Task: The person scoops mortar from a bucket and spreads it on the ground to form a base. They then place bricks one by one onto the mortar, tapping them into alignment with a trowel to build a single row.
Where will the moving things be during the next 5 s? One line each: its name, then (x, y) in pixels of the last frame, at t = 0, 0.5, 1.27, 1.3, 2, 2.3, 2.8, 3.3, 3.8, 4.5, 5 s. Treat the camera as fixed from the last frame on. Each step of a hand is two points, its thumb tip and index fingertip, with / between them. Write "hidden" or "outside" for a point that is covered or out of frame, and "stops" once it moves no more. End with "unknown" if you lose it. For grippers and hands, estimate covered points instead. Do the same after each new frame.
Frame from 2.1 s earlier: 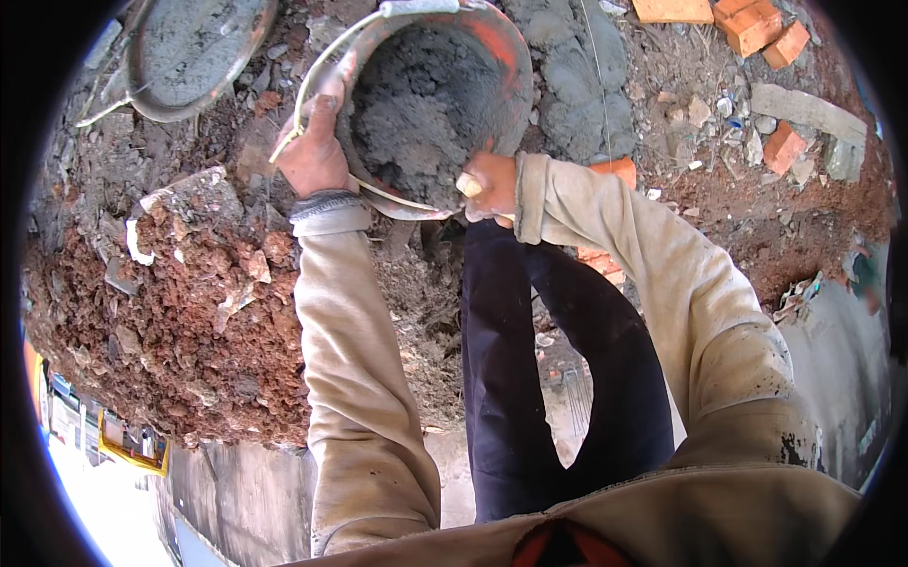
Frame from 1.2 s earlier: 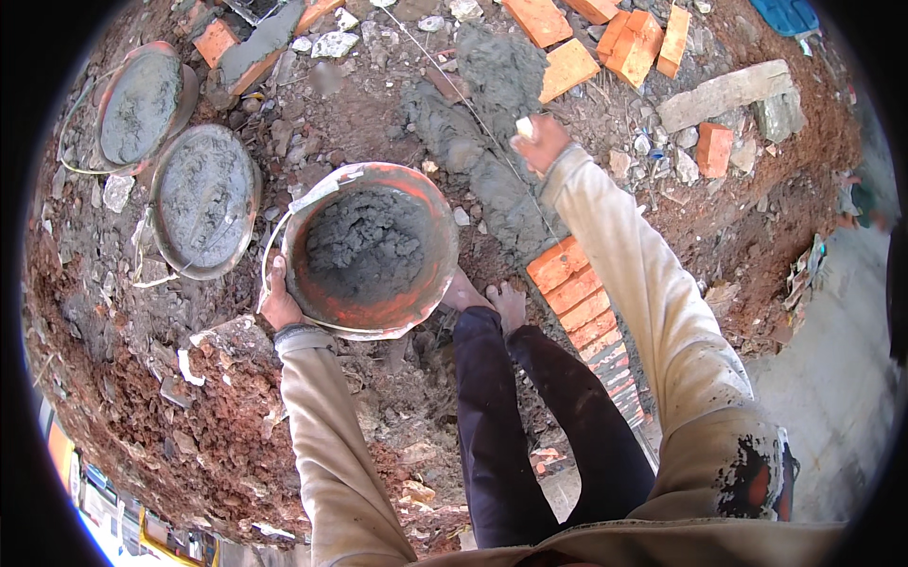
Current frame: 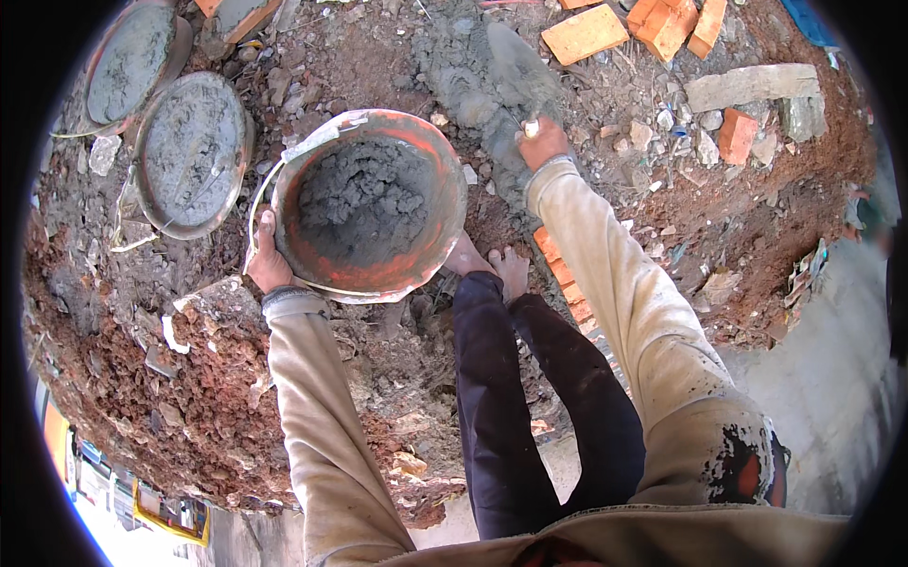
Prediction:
steel trowel with wooden handle: (522, 85) (518, 83) (532, 74) (541, 80) (543, 155) (475, 174) (417, 231) (443, 159) (395, 238) (499, 68) (481, 9)
worn orange mortar bucket: (367, 206) (369, 208) (367, 207) (370, 206) (372, 209) (383, 203) (389, 203) (378, 208) (369, 212) stops
left hand: (263, 215)/(269, 211) (269, 216)/(271, 213) (272, 214)/(273, 211) (272, 215)/(273, 212) (273, 215)/(275, 212) (311, 195)/(311, 193) (331, 180)/(324, 177) (323, 179)/(318, 174) (296, 198)/(295, 201) (279, 206)/(282, 214) (275, 211)/(278, 218)
right hand: (518, 135)/(530, 126) (529, 138)/(540, 127) (575, 91)/(574, 82) (582, 98)/(580, 88) (566, 190)/(580, 182) (536, 215)/(536, 198) (473, 250)/(470, 227) (486, 187)/(484, 166) (437, 273)/(440, 259) (521, 109)/(516, 113) (475, 46)/(490, 38)

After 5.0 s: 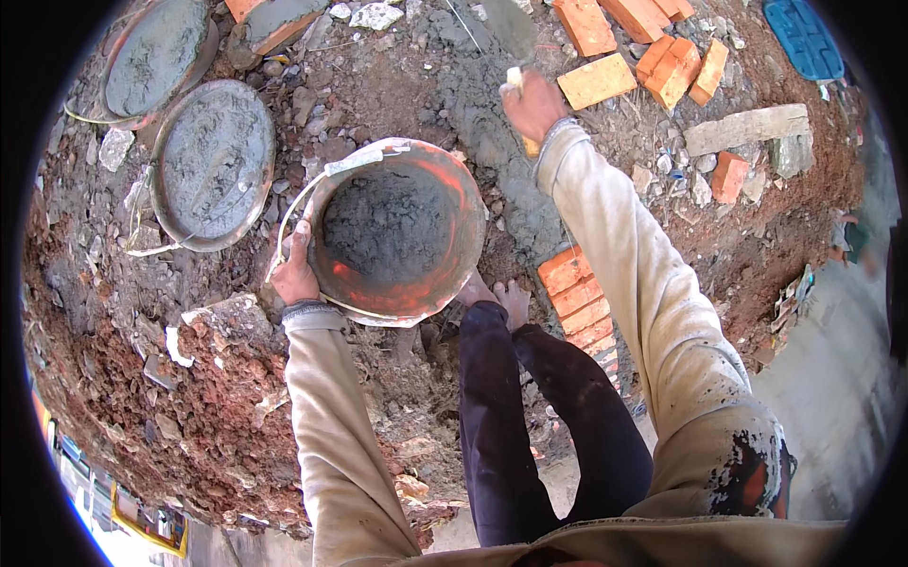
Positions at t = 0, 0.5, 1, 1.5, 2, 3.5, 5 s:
steel trowel with wooden handle: (512, 50) (577, 134) (455, 248) (410, 282) (395, 245) (750, 347) (720, 310)
worn orange mortar bucket: (393, 231) (395, 231) (411, 251) (405, 246) (410, 254) (255, 544) (61, 292)
gray cement-coated mortar bucket: (213, 166) (213, 166) (213, 166) (213, 166) (213, 166) (213, 166) (226, 152)
left hand: (300, 229)/(299, 235) (308, 224)/(303, 237) (372, 219)/(358, 207) (348, 237)/(338, 253) (378, 266)/(369, 268) (289, 551)/(294, 528) (207, 211)/(234, 209)
right hand: (505, 85)/(518, 78) (592, 190)/(597, 173) (507, 281)/(504, 259) (457, 317)/(465, 315) (445, 297)/(437, 276) (750, 391)/(755, 374) (720, 378)/(725, 369)

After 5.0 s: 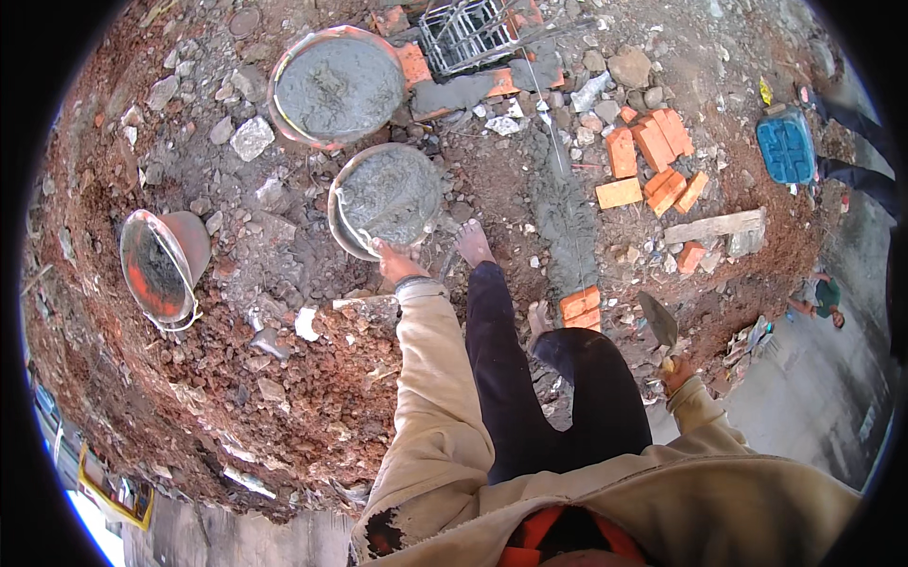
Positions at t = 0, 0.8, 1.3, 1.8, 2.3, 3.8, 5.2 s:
steel trowel with wooden handle: (661, 332) (582, 297) (454, 199) (431, 191) (418, 179) (422, 186) (547, 205)
gray cement-coated mortar bucket: (386, 200) (408, 181) (394, 185) (411, 179) (415, 174) (402, 181) (428, 183)
left hand: (375, 240)/(390, 242) (363, 188)/(373, 212) (334, 230)/(333, 229) (349, 212)/(353, 205) (351, 213)/(353, 205) (356, 228)/(354, 223) (485, 287)/(471, 275)
right hand: (660, 370)/(663, 365) (593, 332)/(599, 319) (491, 241)/(487, 217) (466, 214)/(462, 198) (464, 213)/(458, 190) (453, 205)/(454, 191) (558, 234)/(564, 230)

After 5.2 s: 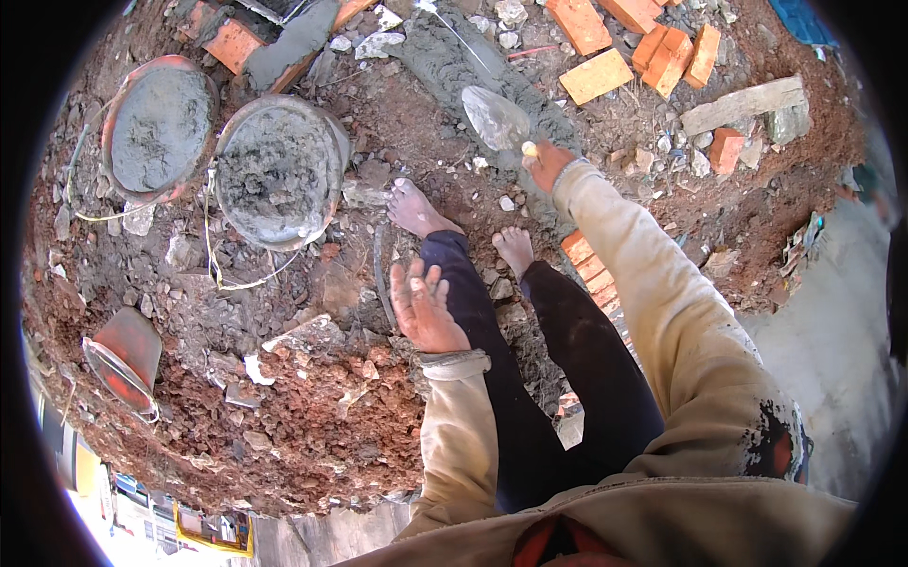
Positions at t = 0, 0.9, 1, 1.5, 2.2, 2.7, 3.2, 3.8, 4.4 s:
steel trowel with wooden handle: (502, 123) (312, 174) (318, 156) (343, 167) (367, 137) (434, 67) (470, 83) (419, 34) (382, 31)
gray cement-coated mortar bucket: (281, 172) (317, 144) (309, 151) (325, 140) (323, 147) (290, 174) (294, 174) (283, 169) (283, 169)
left hand: (413, 284)/(395, 267) (272, 212)/(281, 210) (264, 225)/(269, 216) (277, 209)/(289, 203) (276, 228)/(272, 217) (264, 249)/(262, 239) (270, 250)/(268, 244) (276, 290)/(291, 279) (371, 344)/(374, 336)
right hand: (530, 161)/(540, 151) (362, 155)/(359, 137) (369, 130)/(359, 111) (381, 163)/(379, 155) (415, 142)/(410, 120) (456, 64)/(452, 85) (518, 130)/(519, 109) (450, 68)/(466, 62) (403, 67)/(418, 62)

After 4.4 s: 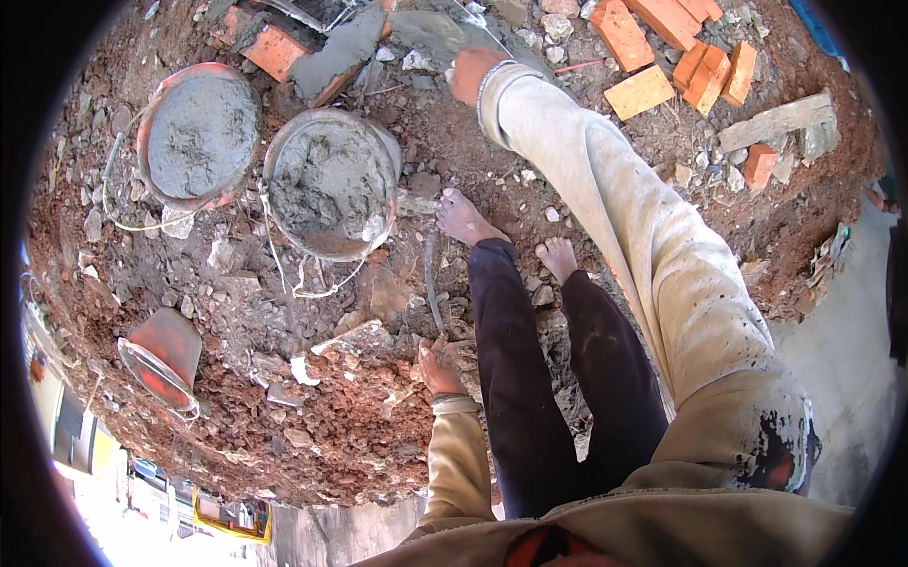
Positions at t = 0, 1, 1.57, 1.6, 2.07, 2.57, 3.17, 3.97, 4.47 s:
steel trowel with wooden handle: (431, 43) (464, 74) (531, 171) (533, 173) (583, 231) (523, 153) (592, 248) (589, 223) (564, 250)
left hand: (421, 349)/(422, 340) (406, 349)/(404, 341) (382, 352)/(375, 344) (381, 351)/(374, 343) (382, 332)/(370, 327) (439, 306)/(418, 292) (459, 309)/(440, 293) (482, 340)/(454, 313) (469, 335)/(445, 311)
right hand: (454, 81)/(469, 75) (450, 112)/(455, 118) (517, 210)/(523, 214) (520, 213)/(526, 218) (562, 256)/(554, 261) (504, 194)/(505, 199) (571, 269)/(571, 274) (566, 245)/(562, 249) (555, 257)/(543, 250)

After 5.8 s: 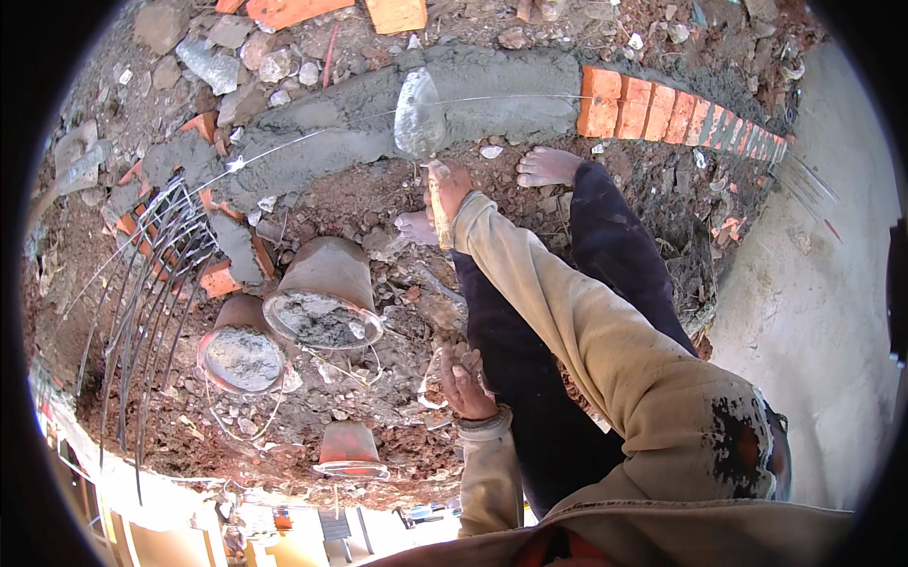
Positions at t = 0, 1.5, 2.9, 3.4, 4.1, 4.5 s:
steel trowel with wooden handle: (421, 130) (334, 254) (334, 287) (258, 107) (280, 95) (236, 97)
gray cement-coated mortar bucket: (324, 298) (320, 264) (334, 268) (315, 314) stops
left hand: (451, 371)/(443, 346) (336, 333)/(333, 327) (352, 346)/(355, 333) (391, 367)/(390, 348) (442, 257)/(435, 239) (437, 268)/(432, 252)
right hand: (431, 164)/(428, 183) (354, 234)/(341, 228) (374, 275)/(374, 252) (307, 102)/(295, 85) (310, 78)/(321, 55) (270, 78)/(274, 56)

